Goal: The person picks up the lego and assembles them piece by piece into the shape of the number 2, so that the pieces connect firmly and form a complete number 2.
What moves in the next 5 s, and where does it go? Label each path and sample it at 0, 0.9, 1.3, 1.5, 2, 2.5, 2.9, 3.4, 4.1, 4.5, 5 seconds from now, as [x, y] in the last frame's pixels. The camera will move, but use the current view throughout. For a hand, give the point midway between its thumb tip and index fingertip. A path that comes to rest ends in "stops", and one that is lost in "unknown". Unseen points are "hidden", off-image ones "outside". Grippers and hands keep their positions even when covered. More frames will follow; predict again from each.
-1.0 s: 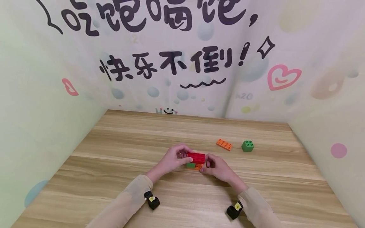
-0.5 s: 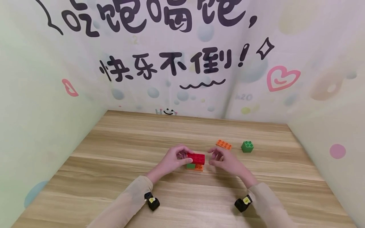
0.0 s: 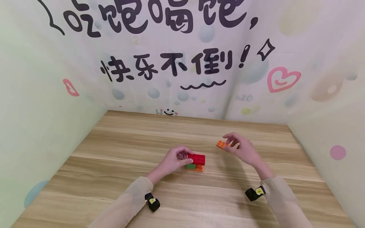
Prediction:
green square lego brick: [247, 148] [247, 148] [247, 148] [247, 148] [247, 148] [247, 147] [248, 147] [249, 144] [246, 141] [241, 139] [233, 137]
right hand: [222, 143] [242, 134] [244, 137] [247, 140] [248, 144] [248, 146] [248, 146] [249, 143] [246, 140] [241, 138] [233, 136]

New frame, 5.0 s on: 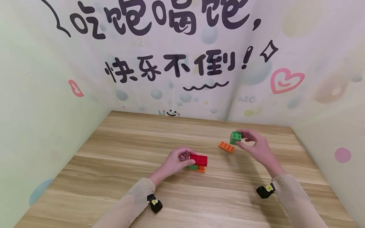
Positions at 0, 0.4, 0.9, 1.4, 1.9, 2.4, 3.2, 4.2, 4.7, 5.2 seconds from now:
green square lego brick: [236, 137] [229, 138] [221, 139] [215, 141] [210, 144] [207, 148] [204, 152] [204, 155] stops
right hand: [236, 137] [229, 137] [221, 139] [215, 141] [210, 144] [207, 147] [204, 151] stops

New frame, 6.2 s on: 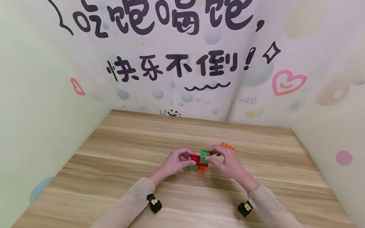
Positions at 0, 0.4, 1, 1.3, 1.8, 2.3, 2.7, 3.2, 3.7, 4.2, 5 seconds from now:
right hand: [204, 155] [204, 156] [204, 156] [204, 156] [203, 156] [204, 154] [204, 153] [214, 143] [223, 139] [224, 142] [225, 147]

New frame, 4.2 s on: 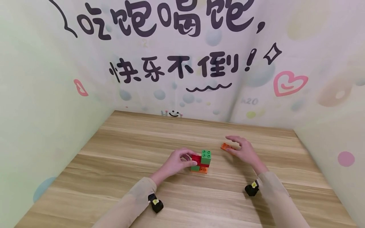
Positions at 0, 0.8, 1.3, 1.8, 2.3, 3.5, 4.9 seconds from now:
flat orange lego plate: [228, 148] [228, 148] [228, 149] [228, 148] [229, 143] [216, 135] [207, 138]
right hand: [225, 142] [226, 147] [227, 149] [227, 148] [228, 143] [215, 137] [205, 139]

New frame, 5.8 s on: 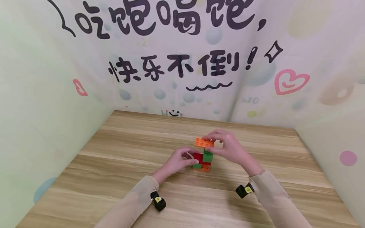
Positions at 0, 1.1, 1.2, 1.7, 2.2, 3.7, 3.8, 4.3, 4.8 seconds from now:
green square lego brick: [208, 156] [207, 158] [207, 158] [207, 158] [207, 158] [208, 159] [207, 159] [207, 154] [207, 148]
left hand: [198, 157] [198, 157] [198, 157] [198, 157] [198, 157] [198, 158] [198, 157] [198, 154] [198, 150]
right hand: [203, 144] [203, 151] [203, 151] [206, 150] [207, 150] [207, 151] [207, 150] [208, 145] [209, 146]

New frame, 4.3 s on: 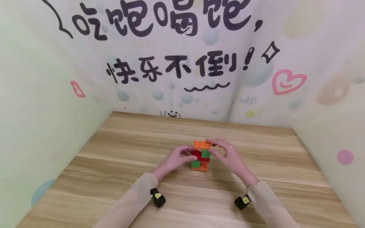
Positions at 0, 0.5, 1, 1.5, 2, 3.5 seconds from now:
green square lego brick: [205, 154] [206, 148] [206, 145] [206, 143] [206, 143] [205, 149]
flat orange lego plate: [202, 145] [202, 140] [202, 137] [202, 136] [203, 136] [202, 144]

